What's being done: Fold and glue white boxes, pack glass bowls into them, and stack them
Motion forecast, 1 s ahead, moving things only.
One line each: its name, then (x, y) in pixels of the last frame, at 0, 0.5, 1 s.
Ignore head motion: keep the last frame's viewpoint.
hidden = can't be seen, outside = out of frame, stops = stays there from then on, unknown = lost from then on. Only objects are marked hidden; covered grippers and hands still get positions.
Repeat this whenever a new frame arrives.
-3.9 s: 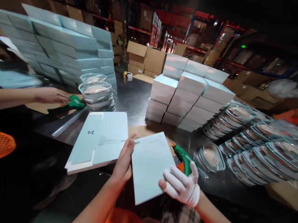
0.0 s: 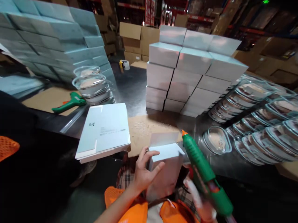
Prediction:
green hot glue gun: hidden (176, 172) (201, 154)

